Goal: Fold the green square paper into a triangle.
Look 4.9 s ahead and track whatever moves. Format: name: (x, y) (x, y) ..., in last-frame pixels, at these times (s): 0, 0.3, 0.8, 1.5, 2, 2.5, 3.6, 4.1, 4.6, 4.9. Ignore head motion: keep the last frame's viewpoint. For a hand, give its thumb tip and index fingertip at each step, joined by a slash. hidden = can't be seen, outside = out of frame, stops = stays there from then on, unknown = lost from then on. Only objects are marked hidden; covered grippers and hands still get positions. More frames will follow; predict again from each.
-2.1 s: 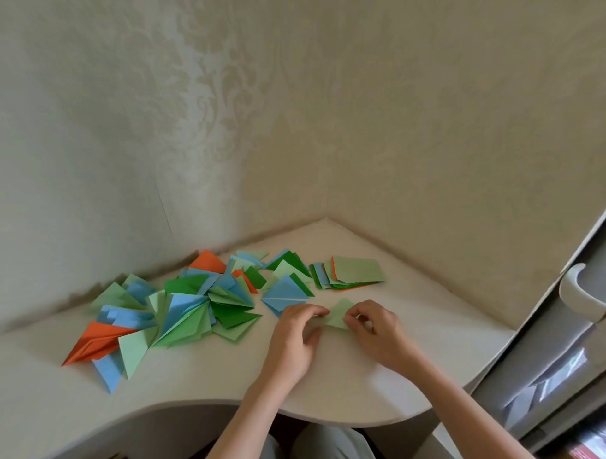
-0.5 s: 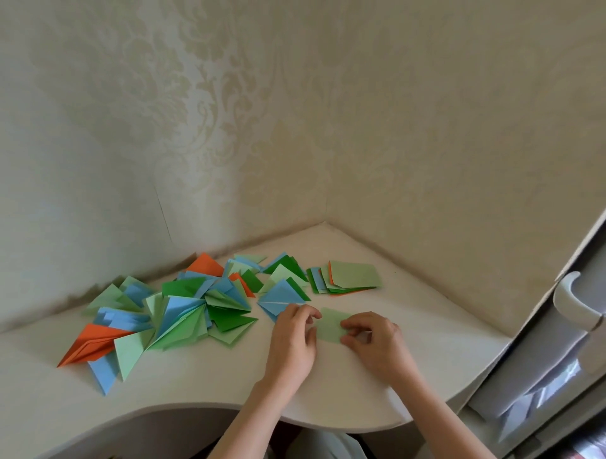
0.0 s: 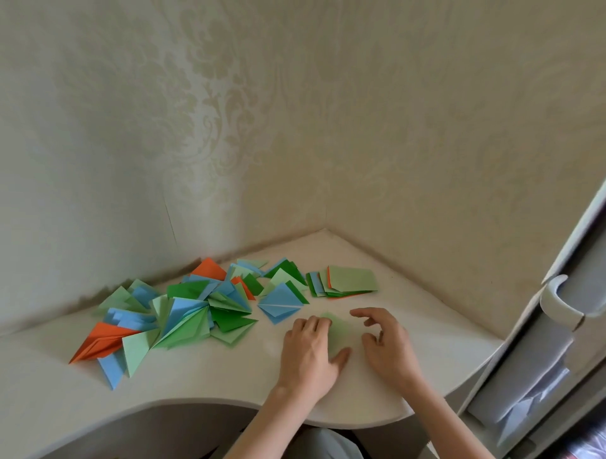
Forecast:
light green paper: (335, 332) (318, 337) (304, 328) (302, 333) (301, 334) (303, 333) (267, 306) stops
light green paper: (352, 279) (352, 279) (352, 279) (352, 279) (352, 279) (352, 279) (350, 278) (343, 313) (340, 322) (340, 321)
left hand: (350, 341)/(331, 315) (316, 344)/(316, 332) (296, 332)/(294, 326) (286, 333)/(291, 320) (284, 329)/(289, 318) (296, 328)/(297, 318) (252, 312)/(264, 294) (312, 336)/(325, 319) (326, 337)/(329, 329) (327, 337)/(331, 324)
right hand: (371, 339)/(350, 314) (342, 351)/(321, 321) (309, 329)/(314, 318) (309, 329)/(312, 309) (315, 329)/(312, 315) (315, 329)/(313, 318) (340, 287)/(339, 289) (331, 336)/(331, 332) (328, 341)/(331, 335) (329, 340)/(331, 328)

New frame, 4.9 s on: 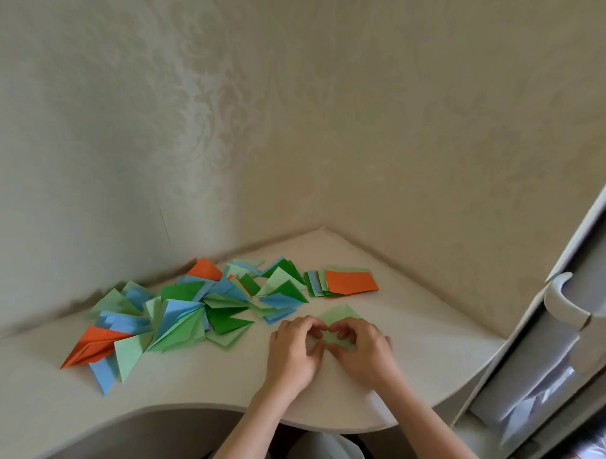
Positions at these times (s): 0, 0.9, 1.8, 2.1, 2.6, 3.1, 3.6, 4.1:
light green paper: (338, 322) (332, 323) (332, 326) (333, 325) (331, 329) (336, 343) (312, 337) (311, 333)
left hand: (325, 338)/(329, 325) (318, 341)/(321, 335) (324, 327)/(316, 313) (326, 326)/(314, 311) (300, 331)/(309, 313) (344, 360)/(331, 327) (290, 347)/(296, 336) (306, 326)/(297, 314)
right hand: (327, 341)/(329, 329) (336, 334)/(336, 337) (338, 340)/(344, 348) (335, 341)/(347, 349) (340, 345)/(347, 339) (379, 354)/(351, 316) (327, 338)/(328, 325) (314, 332)/(324, 316)

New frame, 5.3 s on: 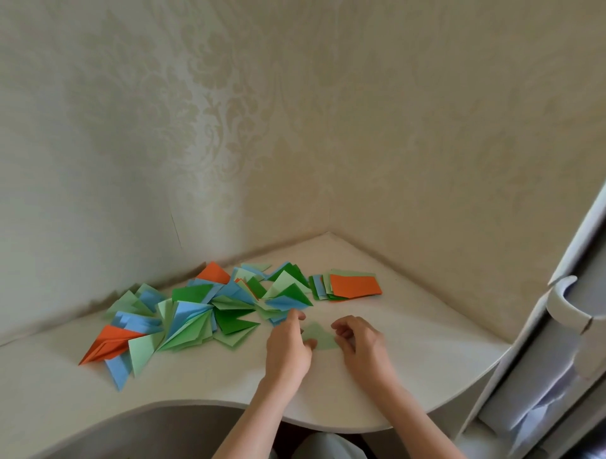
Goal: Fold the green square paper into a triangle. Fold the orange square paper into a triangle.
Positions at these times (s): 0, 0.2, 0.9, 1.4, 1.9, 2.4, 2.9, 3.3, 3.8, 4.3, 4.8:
light green paper: (319, 337) (317, 336) (262, 309) (272, 308) stops
orange paper: (356, 286) (356, 286) (349, 286) (351, 287) (350, 285) (337, 323) (339, 331) (338, 335) (332, 333) (337, 333) (337, 339)
left hand: (312, 332)/(304, 313) (305, 327)/(305, 323) (247, 305)/(254, 302) (249, 311)/(262, 306) (242, 322)/(263, 300) (307, 341)/(322, 320) (327, 337)/(329, 328) (316, 340)/(325, 329) (301, 346)/(321, 325) (319, 342)/(328, 342) (331, 340)/(327, 331)
right hand: (341, 338)/(333, 328) (340, 332)/(334, 326) (337, 301)/(348, 281) (336, 300)/(345, 287) (349, 297)/(347, 298) (336, 349)/(334, 345) (327, 341)/(330, 333) (334, 345)/(331, 331) (331, 336)/(336, 343) (332, 350)/(336, 346) (337, 350)/(348, 355)

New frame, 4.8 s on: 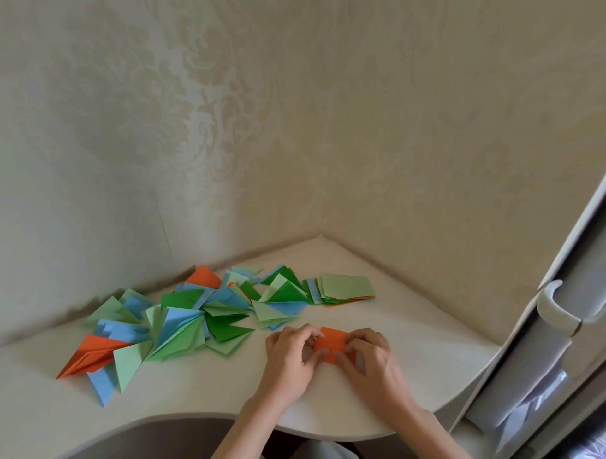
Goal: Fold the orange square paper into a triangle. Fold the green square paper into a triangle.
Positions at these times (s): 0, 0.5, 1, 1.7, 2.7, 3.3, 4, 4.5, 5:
orange paper: (334, 344) (338, 346) (342, 346) (309, 344) (302, 340) (305, 339) (306, 339) (306, 347) (257, 310)
left hand: (329, 345)/(326, 336) (324, 343)/(323, 329) (334, 348)/(340, 334) (305, 360)/(308, 348) (291, 337)/(290, 330) (303, 336)/(294, 329) (294, 328)/(289, 317) (298, 334)/(300, 324) (250, 315)/(254, 313)
right hand: (335, 355)/(346, 360) (337, 357)/(340, 333) (338, 355)/(342, 333) (338, 358)/(317, 327) (311, 343)/(315, 324) (324, 341)/(318, 330) (321, 343)/(317, 329) (316, 343)/(317, 330) (338, 300)/(348, 277)

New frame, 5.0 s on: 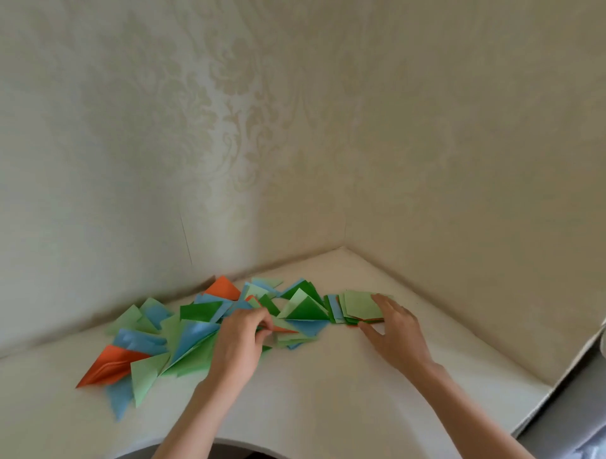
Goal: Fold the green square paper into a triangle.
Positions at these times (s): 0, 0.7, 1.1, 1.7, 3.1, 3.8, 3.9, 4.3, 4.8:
light green paper: (366, 305) (367, 308) (366, 358) (362, 358) (364, 367) (356, 363) (357, 363) (359, 363) (365, 369)
left hand: (268, 333)/(272, 330) (289, 345)/(309, 335) (349, 382)/(353, 368) (353, 366)/(355, 352) (347, 376)/(355, 377) (354, 364)/(346, 347) (352, 365)/(345, 347) (353, 366)/(345, 349) (349, 372)/(359, 359)
right hand: (362, 321)/(373, 295) (365, 329)/(364, 328) (360, 389)/(359, 388) (351, 372)/(357, 355) (364, 395)/(368, 386) (361, 371)/(369, 382) (362, 373)/(373, 386) (363, 377)/(368, 371) (372, 379)/(372, 361)

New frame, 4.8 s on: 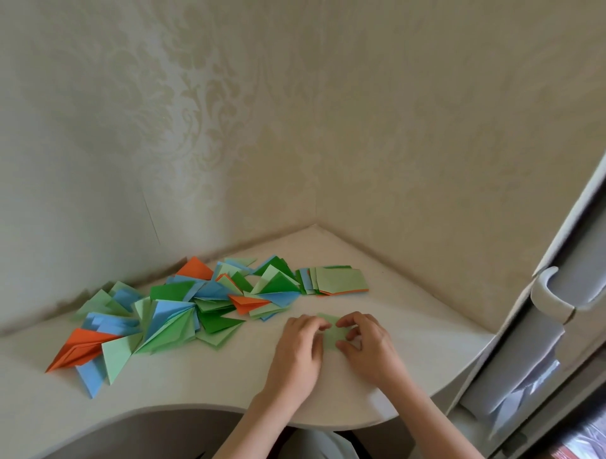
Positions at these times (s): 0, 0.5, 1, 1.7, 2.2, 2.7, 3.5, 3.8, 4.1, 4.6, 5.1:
light green paper: (332, 332) (312, 346) (297, 329) (297, 337) (300, 333) (263, 338) (252, 328) (239, 330) stops
light green paper: (341, 280) (341, 280) (341, 280) (341, 280) (341, 280) (341, 280) (337, 281) (341, 283) (344, 310) (339, 330) (340, 331)
orange paper: hidden hidden hidden hidden hidden hidden (335, 272) (341, 275) (345, 286) stops
left hand: (318, 336)/(327, 324) (315, 353)/(314, 334) (290, 333)/(290, 321) (276, 336)/(284, 324) (303, 331)/(288, 310) (252, 328)/(255, 322) (245, 329)/(253, 320) (282, 334)/(291, 323) (315, 342)/(324, 319) (330, 346)/(329, 333) (329, 339)/(332, 327)
right hand: (340, 341)/(339, 326) (350, 355)/(317, 319) (302, 332)/(307, 321) (319, 336)/(313, 323) (318, 335)/(311, 324) (326, 309)/(327, 304) (328, 287)/(329, 295) (330, 291)/(331, 289) (330, 329)/(333, 325) (330, 351)/(334, 333) (331, 347)/(334, 329)

